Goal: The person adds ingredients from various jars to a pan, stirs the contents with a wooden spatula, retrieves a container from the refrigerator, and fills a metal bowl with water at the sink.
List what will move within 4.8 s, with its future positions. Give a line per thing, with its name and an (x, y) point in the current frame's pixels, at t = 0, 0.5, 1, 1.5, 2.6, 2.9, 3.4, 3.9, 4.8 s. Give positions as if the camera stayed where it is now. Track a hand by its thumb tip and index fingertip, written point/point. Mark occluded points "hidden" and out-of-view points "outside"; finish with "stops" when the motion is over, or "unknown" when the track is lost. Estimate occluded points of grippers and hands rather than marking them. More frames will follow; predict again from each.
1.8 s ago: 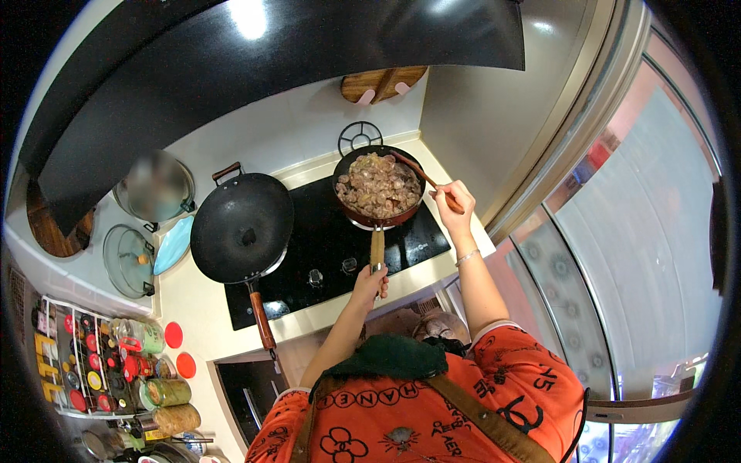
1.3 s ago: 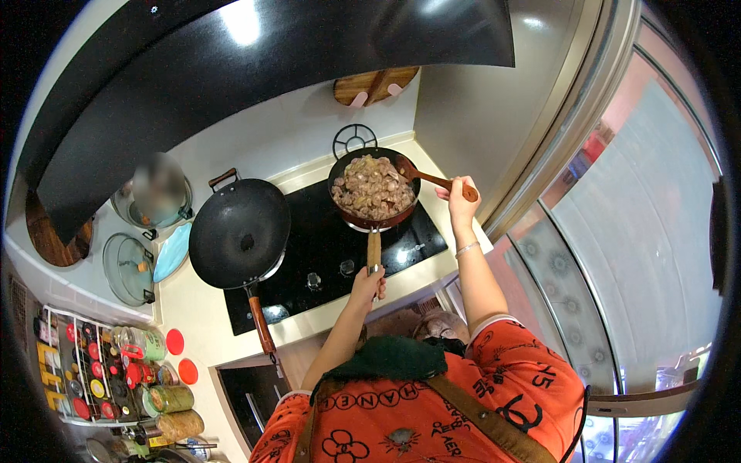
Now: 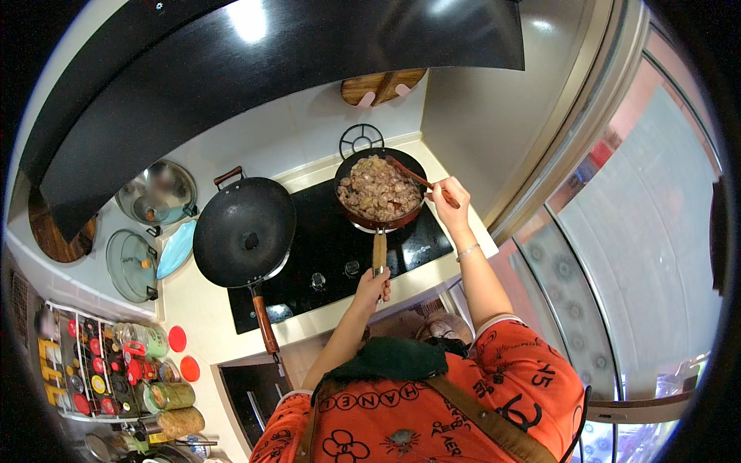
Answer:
wooden spatula: (420, 179) (423, 171) (419, 183) (422, 176) (426, 177) (428, 174) (426, 179) (438, 196) (420, 173)
right hand: (435, 185)/(436, 189) (435, 177)/(437, 180) (431, 191)/(434, 193) (437, 185)/(439, 188) (439, 185)/(443, 186) (444, 180)/(447, 181) (440, 184)/(444, 187) (475, 194)/(471, 197) (429, 178)/(432, 175)

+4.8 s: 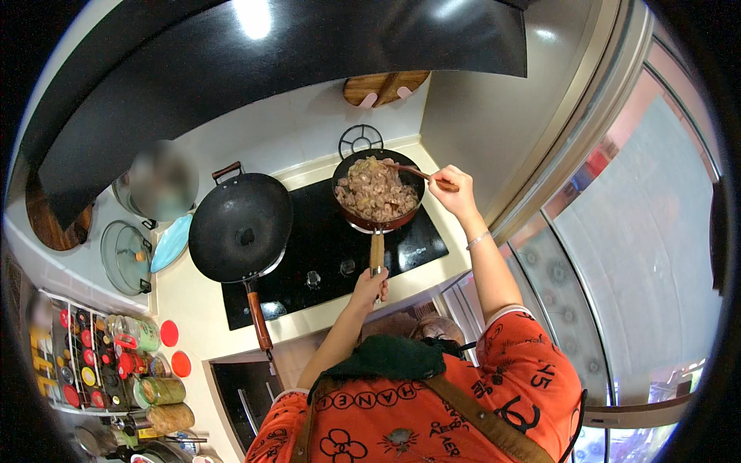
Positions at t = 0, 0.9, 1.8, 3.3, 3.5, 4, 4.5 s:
wooden spatula: (421, 175) (416, 195) (418, 177) (421, 204) (421, 204) (421, 204) hidden
left hand: (387, 268)/(384, 273) (388, 256)/(386, 266) (384, 267)/(380, 278) (375, 281)/(376, 285) (352, 336)/(351, 335) (313, 462)/(305, 457) outside
right hand: (431, 181)/(433, 177) (425, 201)/(429, 200) (428, 188)/(429, 187) (437, 239)/(431, 237) (406, 254)/(414, 258) (246, 427)/(253, 431) outside

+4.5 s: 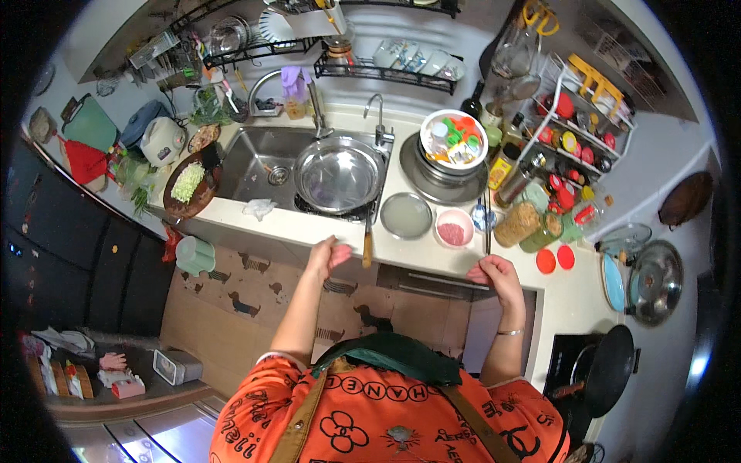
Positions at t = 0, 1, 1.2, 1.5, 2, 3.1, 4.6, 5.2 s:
large steel bowl: (338, 175) (275, 183) (263, 170) (264, 151) (253, 152) (256, 161) (271, 175) (272, 176)
left hand: (333, 234)/(341, 239) (255, 215)/(267, 221) (247, 210)/(257, 208) (251, 196)/(261, 193) (231, 176)/(230, 176) (234, 179)/(246, 187) (259, 208)/(267, 207) (259, 209)/(267, 205)
right hand: (483, 260)/(478, 266) (343, 156)/(348, 144) (337, 150)/(345, 136) (332, 139)/(342, 146) (293, 184)/(301, 175) (297, 188)/(308, 184) (313, 196)/(325, 189) (314, 197)/(325, 191)

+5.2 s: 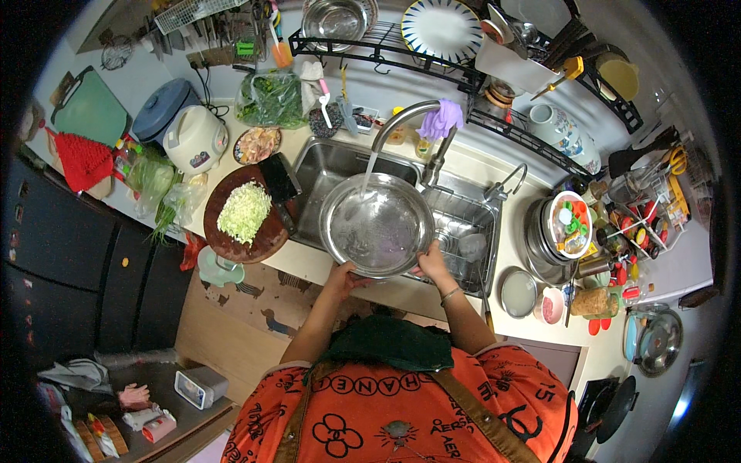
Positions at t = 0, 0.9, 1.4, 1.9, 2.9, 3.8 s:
right hand: (418, 251)/(427, 244) (417, 251)/(426, 245) (417, 251)/(427, 243) (416, 252)/(427, 244) (431, 210)/(431, 210) (460, 167)/(452, 172)

